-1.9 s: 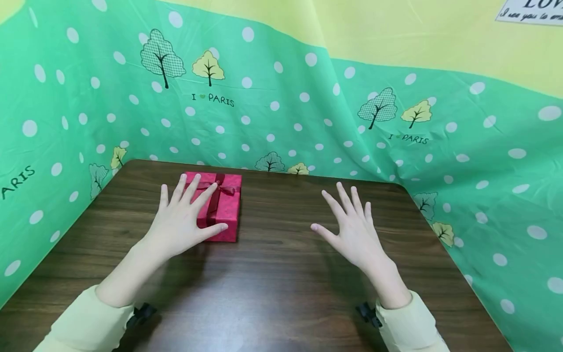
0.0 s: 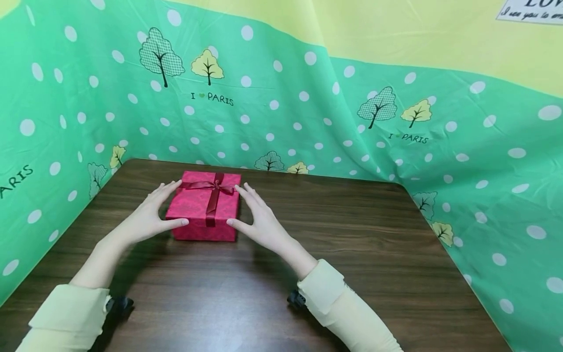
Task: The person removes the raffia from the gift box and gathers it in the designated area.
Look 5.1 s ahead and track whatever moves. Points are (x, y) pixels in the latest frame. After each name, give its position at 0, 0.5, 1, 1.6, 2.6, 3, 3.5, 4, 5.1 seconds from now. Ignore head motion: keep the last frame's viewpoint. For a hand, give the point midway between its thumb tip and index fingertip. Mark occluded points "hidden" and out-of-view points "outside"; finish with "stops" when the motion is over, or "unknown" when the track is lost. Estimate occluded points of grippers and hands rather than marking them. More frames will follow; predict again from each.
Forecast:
red gift box lid with ribbon: (205, 196) (205, 197) (205, 197) (208, 196) (206, 192) (206, 189) (203, 183) (202, 176) (200, 163)
left hand: (191, 200) (191, 202) (191, 203) (193, 202) (192, 196) (191, 192) (186, 185) (181, 176) (171, 171)
right hand: (239, 203) (233, 206) (234, 207) (236, 207) (237, 203) (238, 198) (240, 193) (246, 186) (252, 176)

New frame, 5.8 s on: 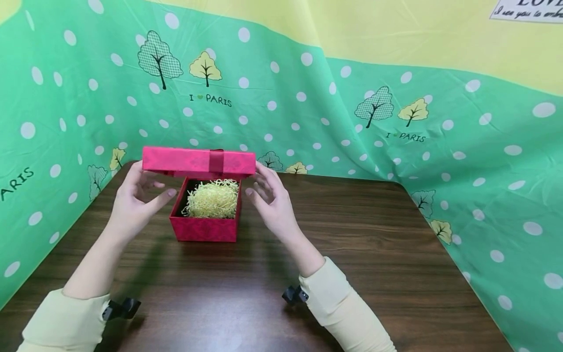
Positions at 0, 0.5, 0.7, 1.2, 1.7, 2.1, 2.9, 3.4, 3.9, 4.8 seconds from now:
red gift box lid with ribbon: (199, 161) (205, 168) (201, 170) (189, 176) (173, 184) (158, 190) (142, 201) (131, 208) (122, 216) (116, 234)
left hand: (174, 179) (172, 179) (169, 180) (147, 184) (131, 186) (115, 190) (102, 194) (96, 197) (89, 206) (87, 222)
right hand: (258, 176) (259, 178) (256, 180) (241, 183) (223, 189) (205, 202) (185, 212) (174, 221) (165, 227) (159, 245)

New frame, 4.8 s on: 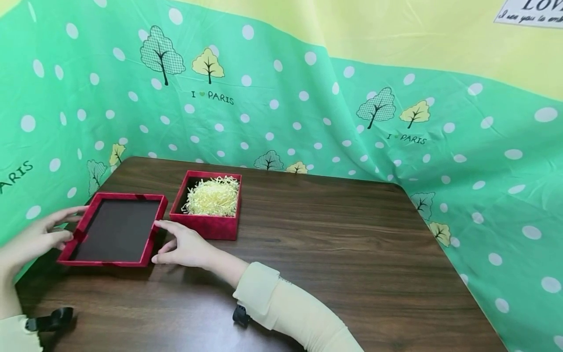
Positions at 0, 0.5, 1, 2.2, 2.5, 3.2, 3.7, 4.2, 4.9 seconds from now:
left hand: (87, 217) (92, 218) (100, 220) (136, 192) (154, 187) (189, 194) (194, 197) unknown
right hand: (159, 242) (160, 244) (164, 245) (179, 236) (196, 212) (220, 182) (220, 177) (216, 179) (213, 191)

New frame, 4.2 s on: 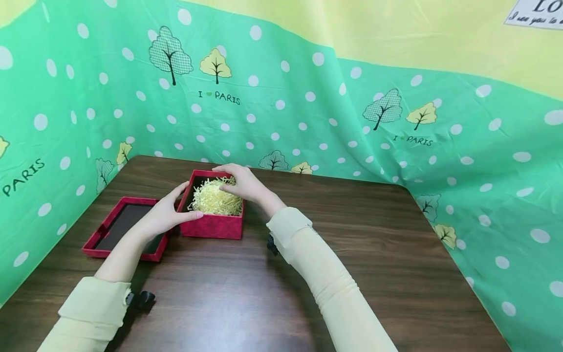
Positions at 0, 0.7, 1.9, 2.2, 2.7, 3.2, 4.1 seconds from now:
bunch of pale yellow raffia: (216, 198) (216, 198) (218, 197) (218, 196) (217, 192) (218, 186) (219, 172)
right hand: (222, 178) (220, 190) (224, 190) (223, 187) (222, 178) (225, 169) (226, 148)

